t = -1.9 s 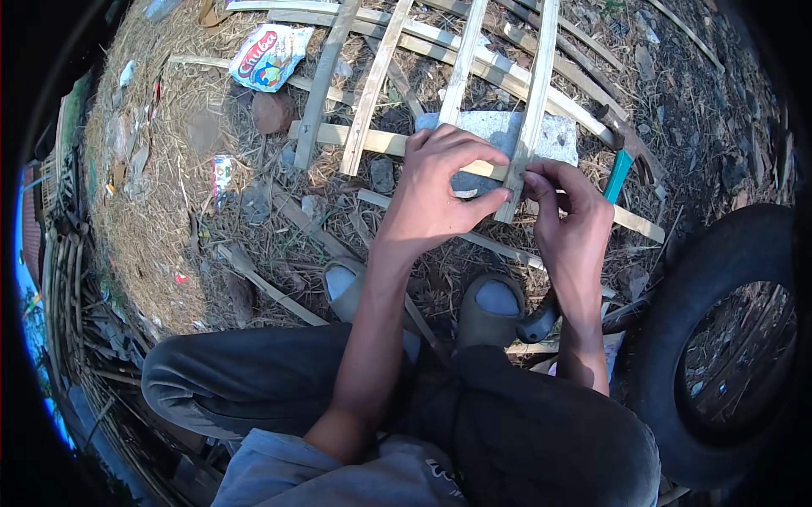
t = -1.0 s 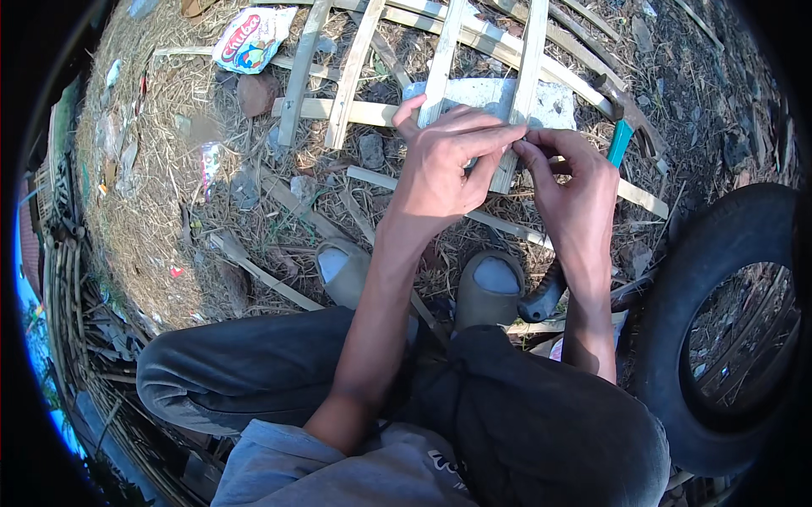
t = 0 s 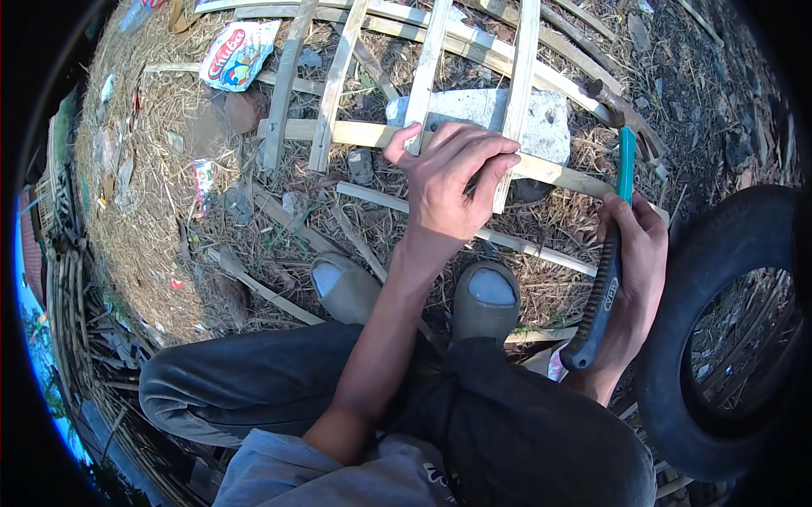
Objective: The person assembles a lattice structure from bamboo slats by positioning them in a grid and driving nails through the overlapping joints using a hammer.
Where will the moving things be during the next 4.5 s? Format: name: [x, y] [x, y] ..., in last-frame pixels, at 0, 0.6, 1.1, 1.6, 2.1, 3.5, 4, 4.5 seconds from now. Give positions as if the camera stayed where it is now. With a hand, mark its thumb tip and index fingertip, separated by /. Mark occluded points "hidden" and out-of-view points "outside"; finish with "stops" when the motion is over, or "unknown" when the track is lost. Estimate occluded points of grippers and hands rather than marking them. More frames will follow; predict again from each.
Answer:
claw hammer with teal and black handle: [624, 193] [617, 232] [621, 279] [600, 244] [616, 246] [596, 219] [595, 227] [629, 231]
small metal nail: [518, 153] [506, 149] [505, 151] [515, 153] [518, 152] [524, 125] [521, 138] [524, 138]
left hand: [509, 159]/[509, 154] [508, 157]/[504, 148] [505, 154]/[506, 151] [510, 153]/[510, 150] [510, 156]/[511, 154] [525, 134]/[519, 128] [511, 143]/[512, 133] [514, 144]/[517, 139]
right hand: [607, 192]/[608, 191] [600, 255]/[583, 273] [613, 305]/[582, 318] [595, 278]/[578, 299] [590, 260]/[583, 292] [604, 250]/[577, 286] [605, 259]/[585, 298] [627, 265]/[598, 301]

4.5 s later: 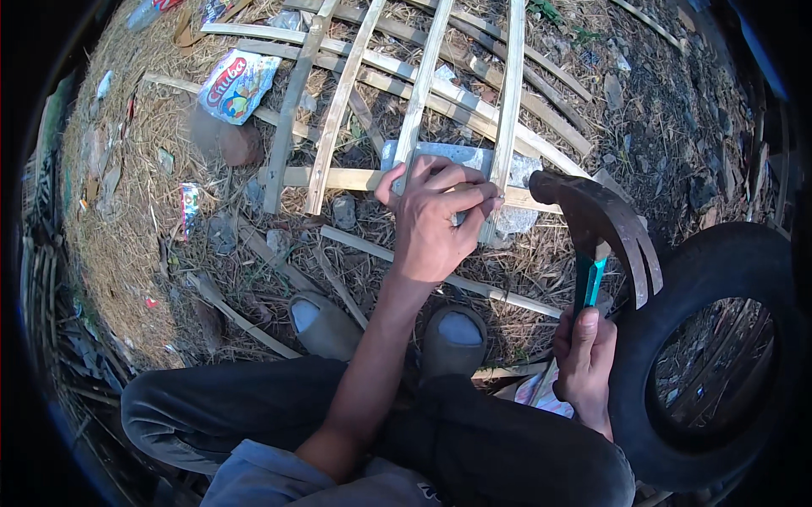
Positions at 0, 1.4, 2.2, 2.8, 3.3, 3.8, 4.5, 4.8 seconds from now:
claw hammer with teal and black handle: [589, 281] [559, 274] [538, 267] [554, 270] [540, 270] [551, 270] [556, 295] [583, 295]
left hand: [489, 203]/[492, 198] [493, 204]/[499, 196] [482, 208]/[484, 200] [499, 221]/[499, 215] [496, 214]/[497, 207] [508, 220]/[512, 184] [503, 220]/[505, 184] [525, 237]/[523, 190]
right hand: [585, 311]/[560, 341] [557, 304]/[544, 324] [535, 293]/[530, 303] [545, 298]/[540, 305] [540, 294]/[538, 304] [548, 299]/[544, 309] [542, 307]/[544, 304] [569, 315]/[568, 309]

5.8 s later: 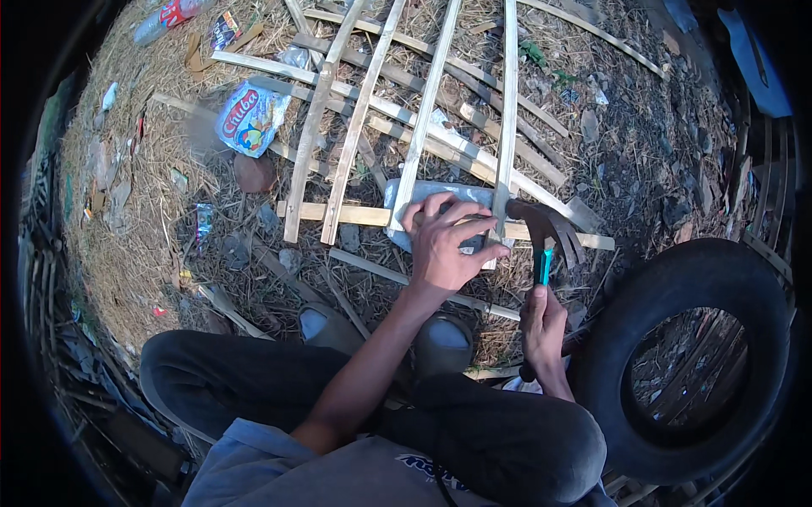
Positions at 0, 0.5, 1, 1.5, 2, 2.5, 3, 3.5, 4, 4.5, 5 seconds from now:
claw hammer with teal and black handle: [543, 269] [525, 261] [524, 259] [525, 252] [527, 250] [552, 276] [552, 276] [582, 291] [585, 284] [541, 278] [578, 294]
left hand: [504, 252]/[494, 227] [490, 237]/[499, 229] [489, 237]/[496, 231] [489, 232]/[492, 224] [496, 243]/[494, 229] [502, 237]/[499, 211] [508, 231]/[504, 204] [513, 237]/[502, 200] [515, 234]/[505, 205] [505, 239]/[497, 204] [513, 245]/[500, 210]
right hand: [538, 288]/[526, 308] [492, 258]/[504, 282] [494, 257]/[504, 278] [481, 252]/[503, 271] [484, 250]/[505, 276] [545, 292]/[525, 302] [553, 295]/[539, 322] [567, 301]/[549, 322] [575, 298]/[567, 322] [548, 294]/[551, 304] [569, 307]/[568, 316]

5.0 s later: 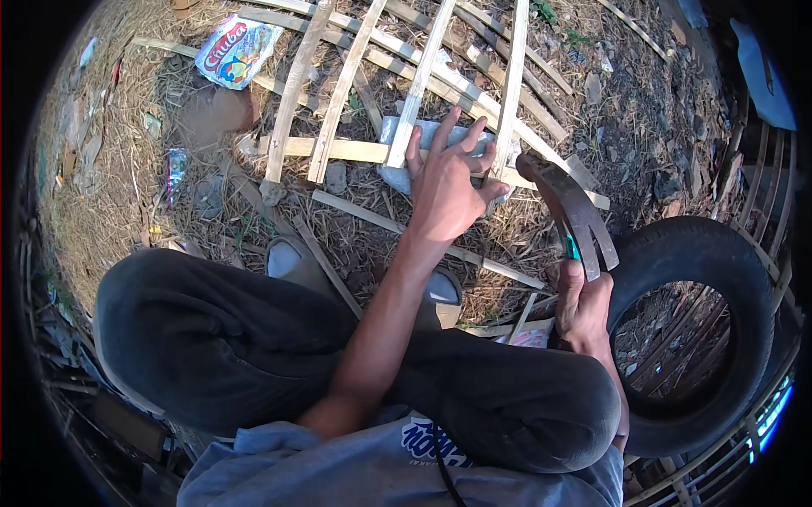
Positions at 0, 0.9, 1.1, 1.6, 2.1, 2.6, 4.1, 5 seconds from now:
claw hammer with teal and black handle: [572, 248] [523, 200] [518, 203] [517, 197] [526, 202] [520, 201] [420, 294] [418, 298]
left hand: [503, 196]/[491, 160] [486, 186]/[476, 173] [483, 190]/[476, 176] [475, 173]/[475, 164] [485, 174]/[478, 123] [457, 192]/[468, 116] [354, 255]/[385, 218] [350, 269]/[387, 225]
right hand: [565, 261]/[560, 272] [475, 197]/[498, 220] [474, 202]/[498, 225] [471, 189]/[491, 217] [479, 193]/[502, 212] [480, 179]/[491, 196] [392, 269]/[403, 280] [389, 275]/[396, 292]

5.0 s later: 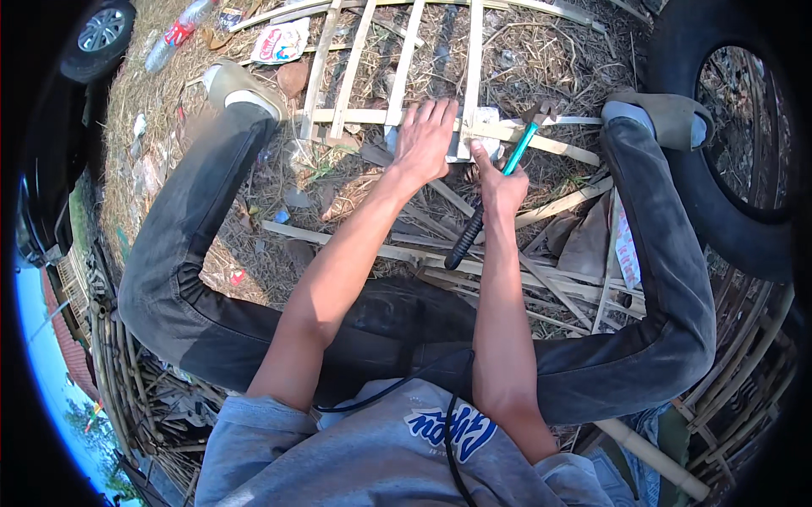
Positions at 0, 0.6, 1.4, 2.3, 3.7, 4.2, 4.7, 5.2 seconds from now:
claw hammer with teal and black handle: [511, 162] [459, 147] [478, 155] [456, 155] [474, 161] [473, 164] [478, 161] [477, 157]
bamboo slat lattice: [393, 44] [393, 44] [393, 44] [393, 44] [393, 44] [393, 44] [347, 90] [350, 83]
loose thin bamboo slat: [558, 120] [558, 120] [559, 127] [544, 99] [521, 89] stops
left hand: [441, 161]/[452, 102] [482, 146]/[422, 89] [466, 164]/[446, 102] [455, 170]/[426, 110] [429, 136]/[435, 128] [431, 136]/[431, 128] [430, 116]/[428, 100] [459, 97]/[444, 91]
right hand: [475, 145]/[491, 170] [483, 145]/[485, 143] [537, 126]/[535, 118] [543, 100]/[568, 108] [434, 147]/[456, 158] [433, 145]/[457, 160] [440, 144]/[465, 155] [437, 145]/[463, 153]

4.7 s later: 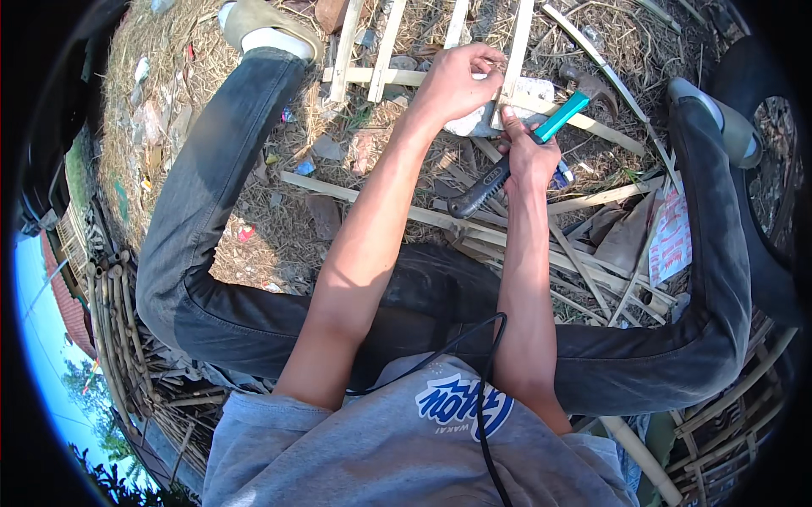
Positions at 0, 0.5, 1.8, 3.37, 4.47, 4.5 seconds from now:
claw hammer with teal and black handle: [543, 133] [541, 128] [579, 111] [572, 129] [545, 126] [542, 126]
bamboo slat lattice: [429, 25] [425, 16] outside [419, 35] [420, 45] [414, 43]
left hand: [502, 75]/[499, 57] [532, 60]/[509, 49] [387, 13]/[371, 13] [511, 78]/[481, 81] [485, 117]/[478, 108] [487, 118]/[479, 107]
right hand: [505, 107]/[528, 124] [500, 107]/[525, 121] [552, 107]/[570, 116] [525, 117]/[552, 137] [500, 118]/[519, 129] [499, 118]/[517, 128]

